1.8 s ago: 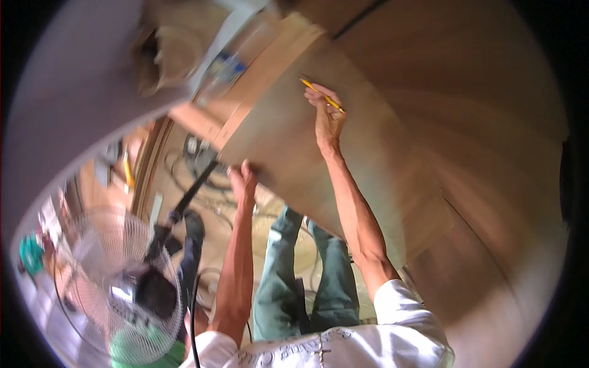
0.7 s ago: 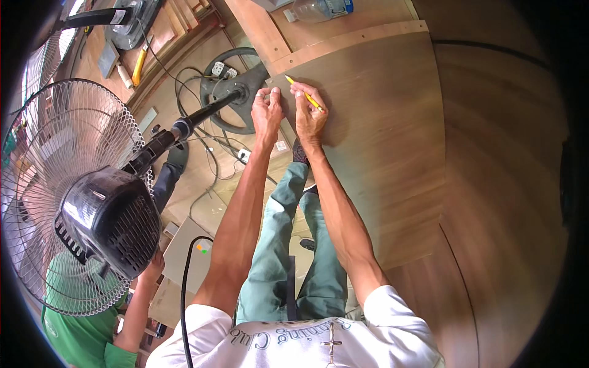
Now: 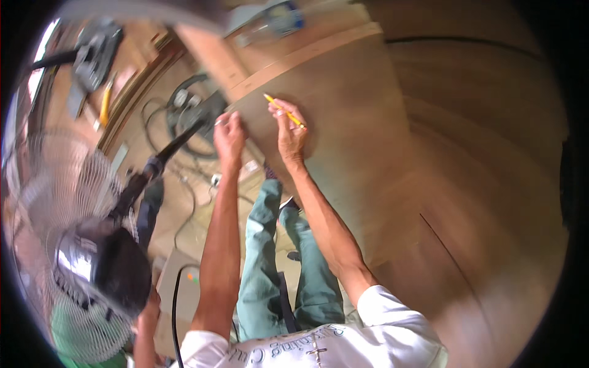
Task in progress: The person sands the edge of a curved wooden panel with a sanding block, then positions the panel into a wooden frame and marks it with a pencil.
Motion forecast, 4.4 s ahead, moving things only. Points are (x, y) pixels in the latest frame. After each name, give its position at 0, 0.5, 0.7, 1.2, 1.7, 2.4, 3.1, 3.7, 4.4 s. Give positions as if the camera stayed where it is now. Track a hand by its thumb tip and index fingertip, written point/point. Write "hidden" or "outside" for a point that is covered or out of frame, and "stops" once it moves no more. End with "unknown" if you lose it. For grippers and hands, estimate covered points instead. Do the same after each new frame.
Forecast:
yellow pencil: (284, 111) (390, 60) (390, 57) (390, 57) (390, 56) (390, 56) (358, 149) (366, 221) (355, 253)
left hand: (236, 114)/(235, 115) (250, 105)/(235, 93) (252, 106)/(240, 91) (250, 106)/(241, 91) (250, 107)/(241, 92) (250, 107)/(242, 92) (247, 107)/(235, 91) (235, 110)/(222, 105) (208, 104)/(199, 97)
right hand: (283, 108)/(278, 100) (388, 55)/(386, 49) (388, 53)/(386, 46) (389, 54)/(388, 46) (389, 54)/(387, 46) (389, 53)/(387, 45) (351, 143)/(349, 138) (360, 216)/(358, 214) (352, 254)/(352, 250)

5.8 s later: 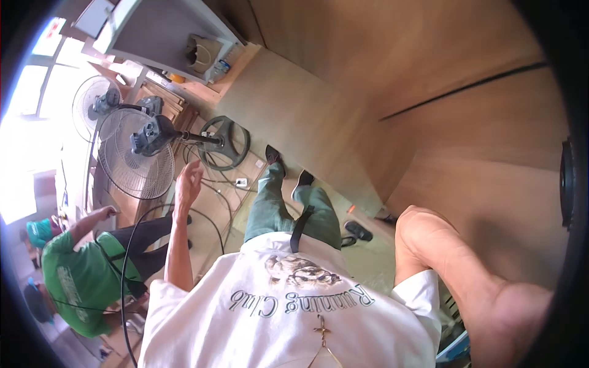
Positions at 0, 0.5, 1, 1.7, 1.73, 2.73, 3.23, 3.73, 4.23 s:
left hand: (201, 171)/(198, 163) (166, 216)/(160, 206) (116, 220)/(115, 215) (243, 283)/(244, 267) (244, 285)/(244, 269) (215, 182)/(227, 177) (234, 218)/(243, 208) (260, 271)/(262, 260) (247, 267)/(248, 256)

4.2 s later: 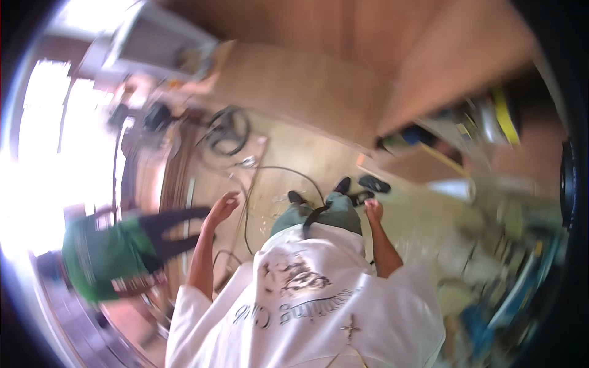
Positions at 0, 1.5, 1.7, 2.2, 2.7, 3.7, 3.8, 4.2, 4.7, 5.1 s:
large thin wooden panel: (302, 90) (302, 90) (302, 90) (302, 90) (302, 90) (272, 98) (268, 98) (268, 93) (253, 93) (249, 73)
left hand: (232, 205)/(232, 195) (239, 209)/(242, 202) (236, 204)/(240, 199) (249, 179)/(256, 179) (253, 117)/(254, 113) (245, 116)/(245, 119) (243, 114)/(244, 116) (238, 105)/(242, 107) (226, 99)/(230, 100) (201, 84)/(203, 85)
right hand: (360, 199)/(360, 201) (316, 187)/(317, 185) (317, 194)/(319, 195) (312, 159)/(314, 159) (294, 119)/(295, 120) (321, 137)/(318, 142) (319, 137)/(316, 142) (320, 134)/(315, 140) (315, 137)/(310, 146) (316, 164)/(323, 170)

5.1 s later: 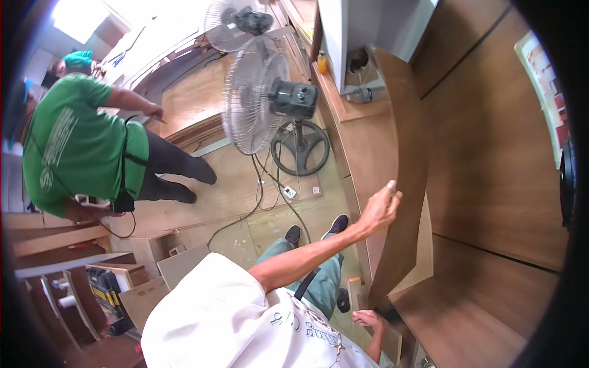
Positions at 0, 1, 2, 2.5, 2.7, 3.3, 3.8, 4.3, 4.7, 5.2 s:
large thin wooden panel: (405, 184) (453, 321) (392, 352) (413, 334) (413, 315) (391, 253) (372, 198) (353, 209) (357, 205) (373, 217)
left hand: (399, 197)/(397, 194) outside (264, 242)/(266, 237) (311, 263)/(330, 274) (314, 232)/(327, 234) (329, 185)/(331, 184) (321, 134)/(320, 137) (313, 151)/(316, 156) (316, 148)/(314, 152) (316, 200)/(314, 197)

